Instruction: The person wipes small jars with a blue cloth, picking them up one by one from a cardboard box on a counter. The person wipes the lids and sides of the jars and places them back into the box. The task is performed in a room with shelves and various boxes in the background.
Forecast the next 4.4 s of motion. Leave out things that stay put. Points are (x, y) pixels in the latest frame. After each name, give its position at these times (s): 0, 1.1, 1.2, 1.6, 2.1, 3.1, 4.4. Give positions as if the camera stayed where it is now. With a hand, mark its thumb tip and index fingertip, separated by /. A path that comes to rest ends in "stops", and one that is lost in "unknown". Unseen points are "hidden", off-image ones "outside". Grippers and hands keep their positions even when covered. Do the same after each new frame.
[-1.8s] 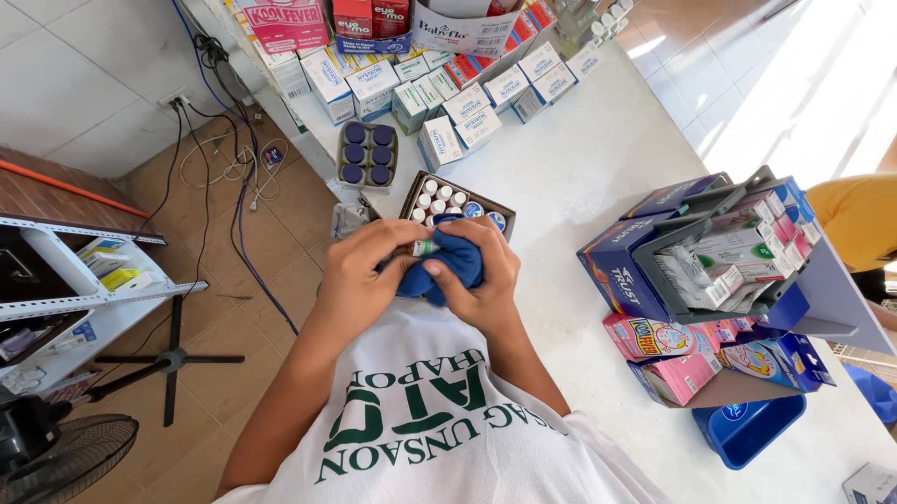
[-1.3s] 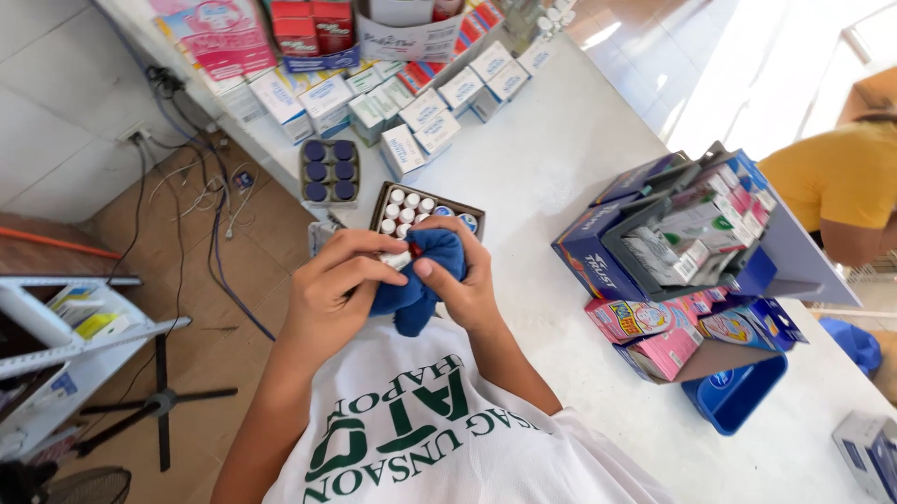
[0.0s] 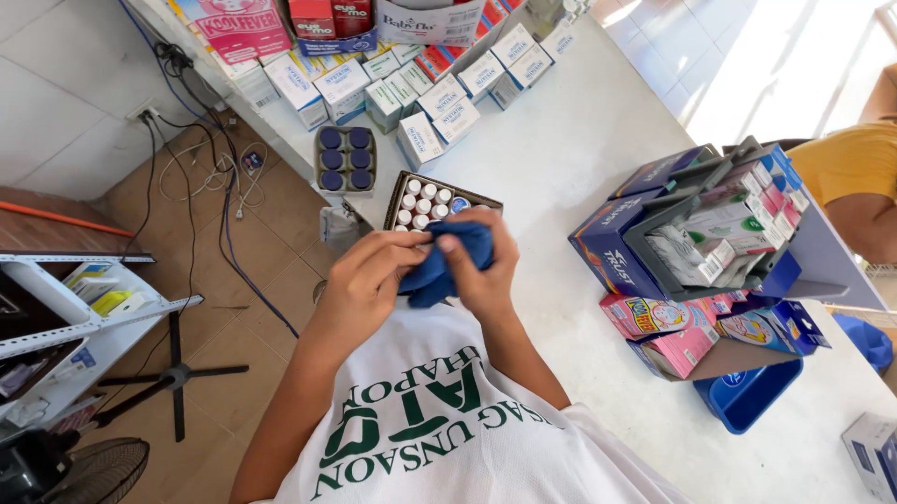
blue cloth: (451, 259) (416, 250) (415, 251) (404, 260) (436, 272) (490, 268) (473, 261)
small red-capped bottle: (425, 248) (382, 246) (379, 244) (381, 259) (416, 255) (462, 261) hidden
left hand: (413, 253)/(427, 256) (389, 252)/(397, 221) (379, 247)/(392, 220) (402, 255)/(404, 240) (414, 261)/(412, 246) (453, 252)/(452, 250) (445, 232)/(446, 244)
right hand: (437, 240)/(446, 219) (382, 261)/(393, 233) (381, 264)/(393, 232) (378, 260)/(389, 230) (421, 273)/(432, 242) (473, 276)/(490, 247) (462, 280)/(476, 228)

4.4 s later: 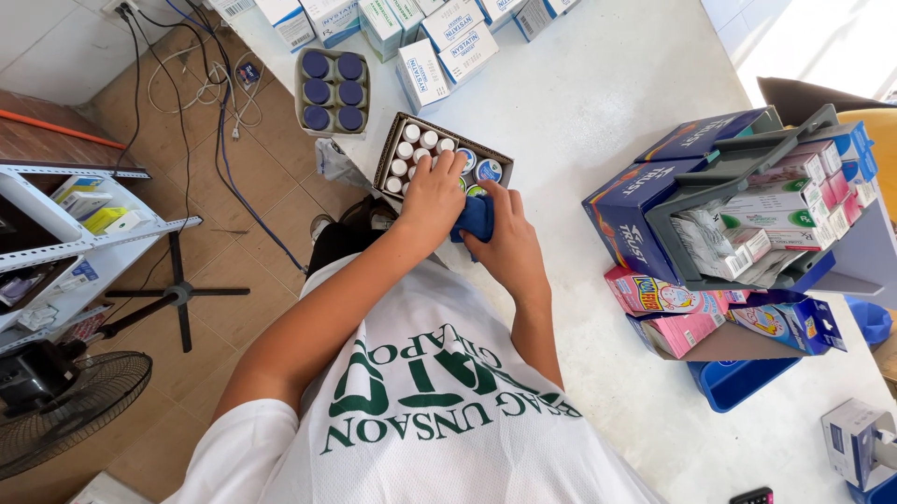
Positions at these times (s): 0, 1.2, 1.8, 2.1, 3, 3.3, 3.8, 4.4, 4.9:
blue cloth: (475, 218) (469, 270) (443, 280) (431, 282) (406, 265) (412, 283) (413, 257) (414, 256) (432, 263)
small red-capped bottle: hidden (436, 259) (411, 257) (389, 258) (385, 254) (368, 245) (339, 231) (392, 238) (388, 248)
left hand: (446, 182)/(446, 196) (435, 272)/(446, 257) (405, 276)/(415, 262) (378, 265)/(393, 232) (372, 259)/(381, 239) (380, 277)/(392, 265) (310, 234)/(325, 204) (383, 250)/(391, 233) (384, 257)/(390, 233)
right hand: (462, 240)/(480, 181) (475, 239)/(473, 204) (474, 229)/(433, 226) (428, 283)/(441, 229) (375, 305)/(390, 218) (416, 235)/(423, 217) (425, 238)/(428, 197) (376, 267)/(397, 210) (441, 222)/(438, 202)

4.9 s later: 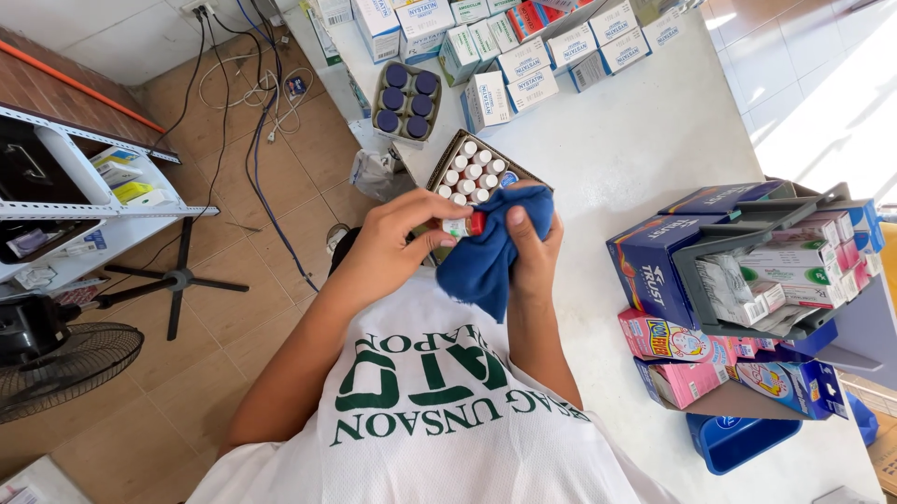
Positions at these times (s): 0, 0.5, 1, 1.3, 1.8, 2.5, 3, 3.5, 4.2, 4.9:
blue cloth: (493, 249) (477, 250) (491, 249) (547, 227) (536, 231) (545, 221) (547, 221) (564, 214) (499, 177) (399, 207)
small red-capped bottle: (462, 225) (464, 225) (475, 233) (483, 200) (497, 215) (500, 217) hidden hidden hidden hidden
small jar with green-labelled lid: hidden hidden (514, 186) (514, 186) (514, 186) (514, 186) hidden hidden (464, 193) (356, 215)
left hand: (458, 232)/(471, 210) (457, 215)/(470, 223) (471, 229)/(481, 212) (487, 208)/(498, 182) (492, 223)/(501, 203) (495, 205)/(499, 193) (496, 193)/(498, 191) (526, 207)/(520, 188) (459, 193)/(454, 172) (346, 214)/(335, 189)
right hand: (512, 211)/(506, 197) (477, 219)/(477, 206) (489, 230)/(491, 213) (535, 214)/(555, 198) (511, 229)/(537, 207) (531, 229)/(558, 192) (536, 224)/(561, 190) (552, 211)/(589, 186) (506, 187)/(535, 143) (370, 235)/(388, 189)

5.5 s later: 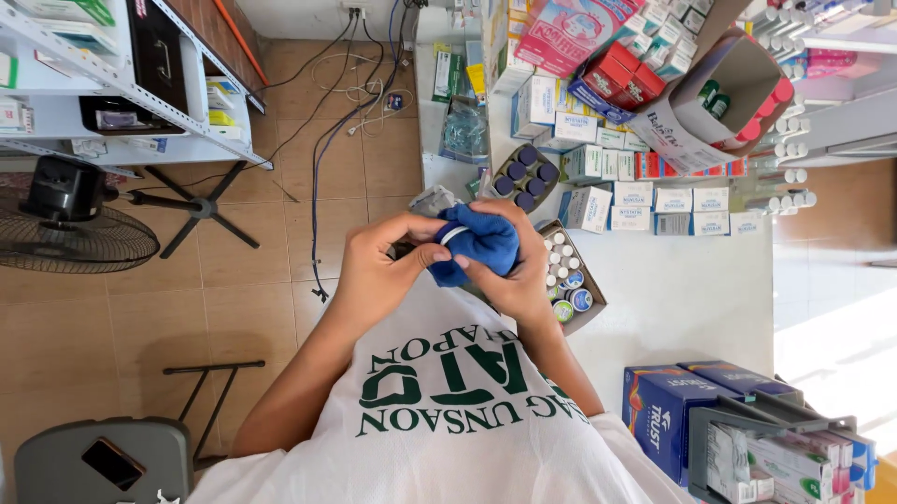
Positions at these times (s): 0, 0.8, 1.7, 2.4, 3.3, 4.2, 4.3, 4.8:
blue cloth: (479, 244) (484, 282) (493, 298) (503, 273) (514, 296) (523, 294) (525, 281) (515, 268)
small jar with green-labelled lid: (454, 237) (459, 277) (471, 311) (469, 276) (482, 307) (483, 307) (481, 288) (468, 266)
left hand: (457, 247)/(452, 226) (457, 291)/(448, 265) (459, 307)/(461, 301) (478, 272)/(484, 256) (492, 305)/(501, 292) (508, 309)/(520, 291) (508, 277)/(513, 267) (485, 270)/(500, 252)
right hand: (454, 259)/(475, 209) (464, 303)/(473, 250) (513, 338)/(481, 266) (477, 306)/(490, 238) (505, 336)/(492, 265) (523, 325)/(501, 266) (509, 308)/(506, 246) (497, 291)/(509, 234)

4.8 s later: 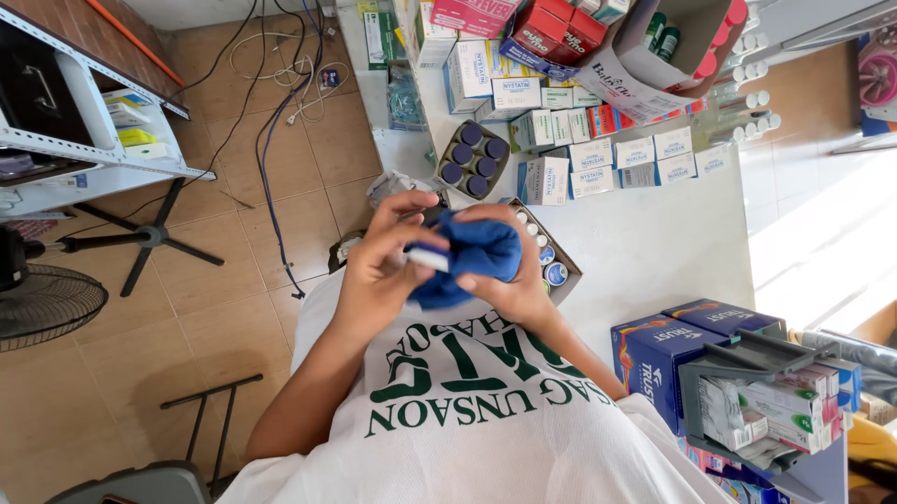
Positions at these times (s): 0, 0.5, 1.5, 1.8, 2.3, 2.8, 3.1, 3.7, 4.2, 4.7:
blue cloth: (474, 256) (463, 245) (457, 260) (469, 242) (554, 231) (586, 257) (608, 261) (586, 317) (608, 302) (607, 254)
small jar with green-labelled lid: (429, 258) (434, 248) (424, 255) (426, 241) (466, 223) (492, 174) (485, 171) stops
small jar with green-labelled lid: hidden hidden hidden hidden hidden hidden (557, 287) (557, 287) (572, 284) (563, 248)
left hand: (438, 271)/(453, 245) (434, 238)/(438, 223) (413, 246)/(449, 251) (412, 235)/(444, 221) (483, 235)/(490, 201) (504, 189)/(520, 165) (555, 229)/(566, 210) (553, 271)/(558, 268) (581, 267)/(576, 267) (562, 253)/(571, 226)
right hand: (459, 285)/(462, 220) (448, 254)/(452, 214) (445, 274)/(442, 226) (442, 275)/(475, 214) (526, 233)/(564, 201) (571, 266)/(600, 233) (591, 273)/(618, 239) (577, 316)/(589, 291) (598, 311)/(611, 280) (583, 276)/(621, 220)

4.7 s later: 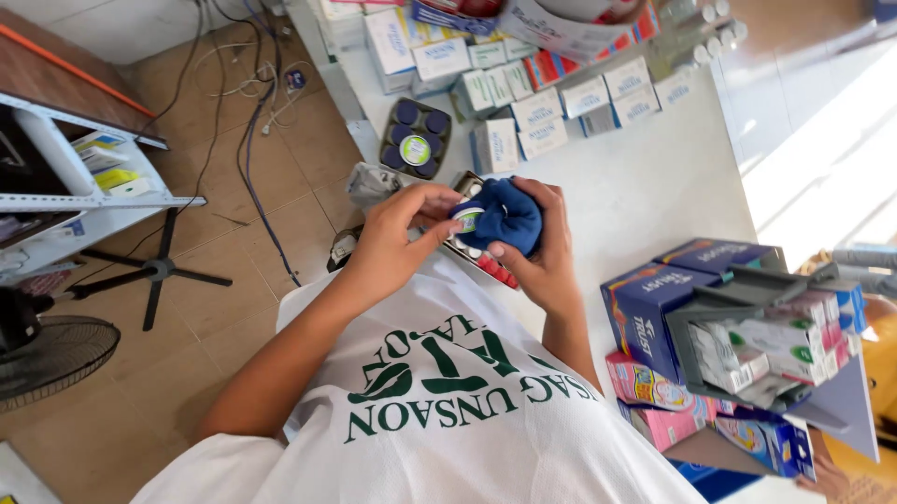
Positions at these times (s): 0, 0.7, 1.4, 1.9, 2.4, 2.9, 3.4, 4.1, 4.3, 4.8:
blue cloth: (505, 217) (368, 246) (362, 262) (361, 263) (360, 263) (343, 276) (375, 269) (542, 260) (574, 272) (574, 260)
small jar with green-labelled lid: (467, 218) (345, 261) (343, 280) (340, 284) (342, 279) (322, 288) (344, 287) (504, 252) (533, 261) (544, 250)
left hand: (460, 224)/(461, 194) (344, 259)/(340, 257) (348, 293)/(336, 275) (343, 301)/(330, 280) (339, 294)/(327, 275) (326, 297)/(317, 278) (349, 302)/(345, 278) (506, 259)/(525, 236) (540, 272)/(538, 256) (560, 261)/(548, 251)
right hand: (481, 245)/(516, 177) (362, 278)/(353, 228) (378, 288)/(364, 225) (369, 294)/(362, 227) (365, 295)/(360, 226) (339, 311)/(339, 243) (372, 296)/(378, 235) (505, 260)/(536, 227) (562, 268)/(578, 234) (554, 255)/(570, 237)

